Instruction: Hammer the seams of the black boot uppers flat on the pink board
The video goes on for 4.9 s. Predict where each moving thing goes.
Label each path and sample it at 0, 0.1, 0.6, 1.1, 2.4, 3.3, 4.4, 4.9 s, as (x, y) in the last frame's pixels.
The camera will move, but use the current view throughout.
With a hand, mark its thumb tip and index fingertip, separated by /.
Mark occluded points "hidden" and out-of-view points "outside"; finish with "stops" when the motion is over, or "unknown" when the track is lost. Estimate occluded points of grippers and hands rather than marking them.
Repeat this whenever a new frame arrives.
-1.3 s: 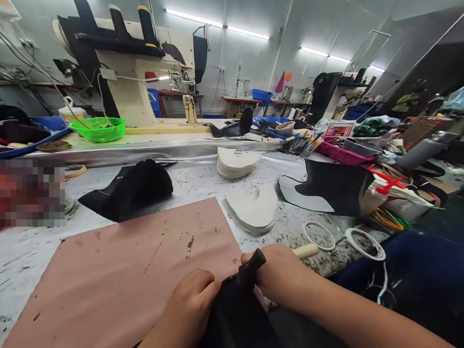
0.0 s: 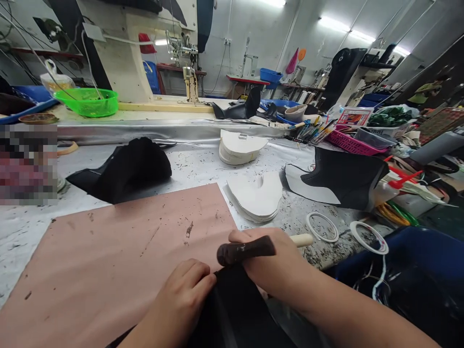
hammer with wooden handle: (248, 250) (236, 256) (234, 260) (232, 262) (207, 269) (169, 310) (151, 331) (146, 335)
black boot upper: (228, 313) (225, 317) (221, 325) (216, 334) (208, 344) outside outside outside
left hand: (207, 277)/(217, 285) (205, 275)/(212, 281) (198, 286)/(210, 288) (192, 293)/(201, 302) (171, 341)/(195, 320) outside outside outside
right hand: (241, 252)/(236, 257) (238, 257)/(232, 261) (234, 258)/(232, 264) (230, 258)/(225, 267) (212, 272)/(209, 281) (173, 321)/(163, 326) (146, 330)/(138, 343) (122, 342)/outside

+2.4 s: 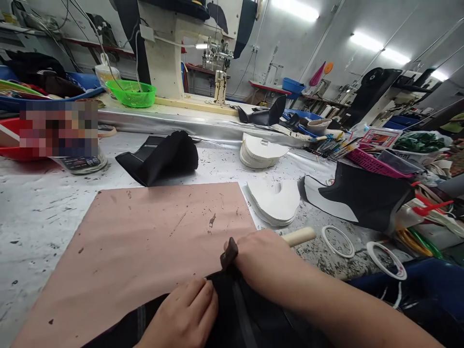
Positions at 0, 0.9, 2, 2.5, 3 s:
hammer with wooden handle: (232, 252) (197, 280) (182, 295) (179, 297) (151, 315)
black boot upper: (233, 314) outside outside outside outside
left hand: (203, 304)/(220, 294) (114, 330)/(135, 336) (107, 340)/(129, 344) (96, 341)/(123, 340) outside
right hand: (237, 256)/(233, 263) (202, 290)/(191, 293) (177, 293)/(170, 303) (158, 298)/(157, 308) (138, 310)/(134, 320)

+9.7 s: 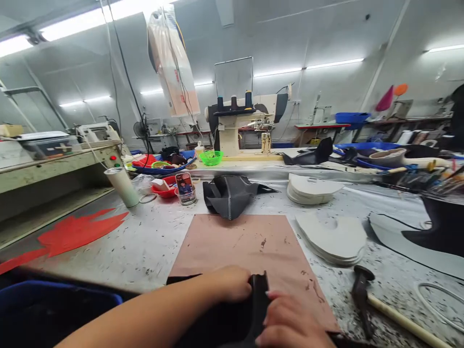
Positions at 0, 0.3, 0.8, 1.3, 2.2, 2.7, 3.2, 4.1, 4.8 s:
hammer with wooden handle: (377, 304) (377, 304) (372, 269) (316, 248) (301, 252) (299, 253) (289, 255) (279, 249) (279, 258)
black boot upper: (243, 317) (277, 308) (291, 295) (294, 285) (291, 289) (289, 290) (282, 294) (280, 294) (278, 298)
left hand: (247, 285)/(251, 286) (261, 288)/(280, 277) (276, 268)/(283, 266) (275, 260)/(285, 269) (275, 264)/(282, 275) (267, 262)/(278, 271) (266, 263)/(273, 271) (265, 265)/(270, 276) (258, 282)/(270, 283)

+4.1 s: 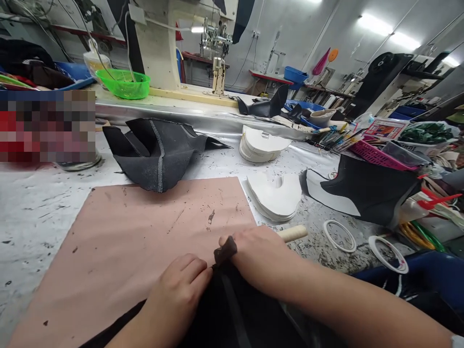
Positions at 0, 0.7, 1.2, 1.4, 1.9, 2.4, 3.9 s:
hammer with wooden handle: (228, 249) (227, 266) (213, 266) (192, 277) (175, 288) (165, 296) outside
black boot upper: (226, 312) (228, 321) (197, 333) (186, 347) outside outside outside
left hand: (205, 274)/(212, 282) (194, 309)/(212, 294) (144, 318)/(157, 305) (132, 322)/(147, 324) (114, 339)/(140, 336) (108, 329)/(126, 333) outside
right hand: (232, 245)/(230, 254) (222, 254)/(222, 259) (220, 267)/(215, 275) (205, 274)/(198, 284) (187, 284)/(180, 295) (176, 291)/(169, 300) (124, 313)/(122, 324)

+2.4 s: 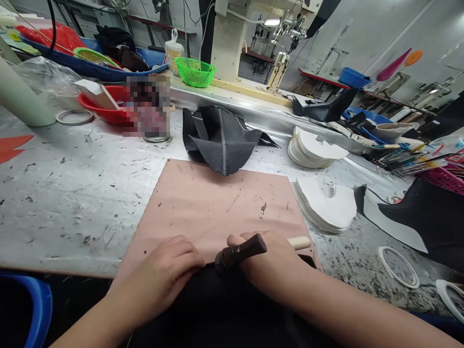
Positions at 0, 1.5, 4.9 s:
hammer with wooden handle: (243, 251) (204, 266) (418, 266)
black boot upper: (221, 311) (230, 312) (236, 130)
left hand: (196, 262)/(206, 270) (168, 327)/(192, 299) (257, 272)/(267, 254)
right hand: (244, 253)/(236, 258) (209, 254)/(206, 262) (404, 260)/(390, 241)

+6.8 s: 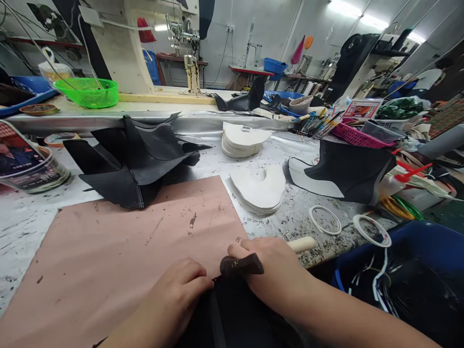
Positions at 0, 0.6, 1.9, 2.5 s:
hammer with wooden handle: (244, 265) (230, 278) (214, 282) (210, 281)
black boot upper: (228, 317) (218, 326) (208, 346) outside
left hand: (201, 281)/(213, 290) (196, 285)/(203, 288) (174, 325)/(198, 310) (174, 347)/(194, 324)
right hand: (242, 256)/(239, 265) (231, 263)/(229, 271) (218, 268)/(217, 278) (206, 275)/(205, 281)

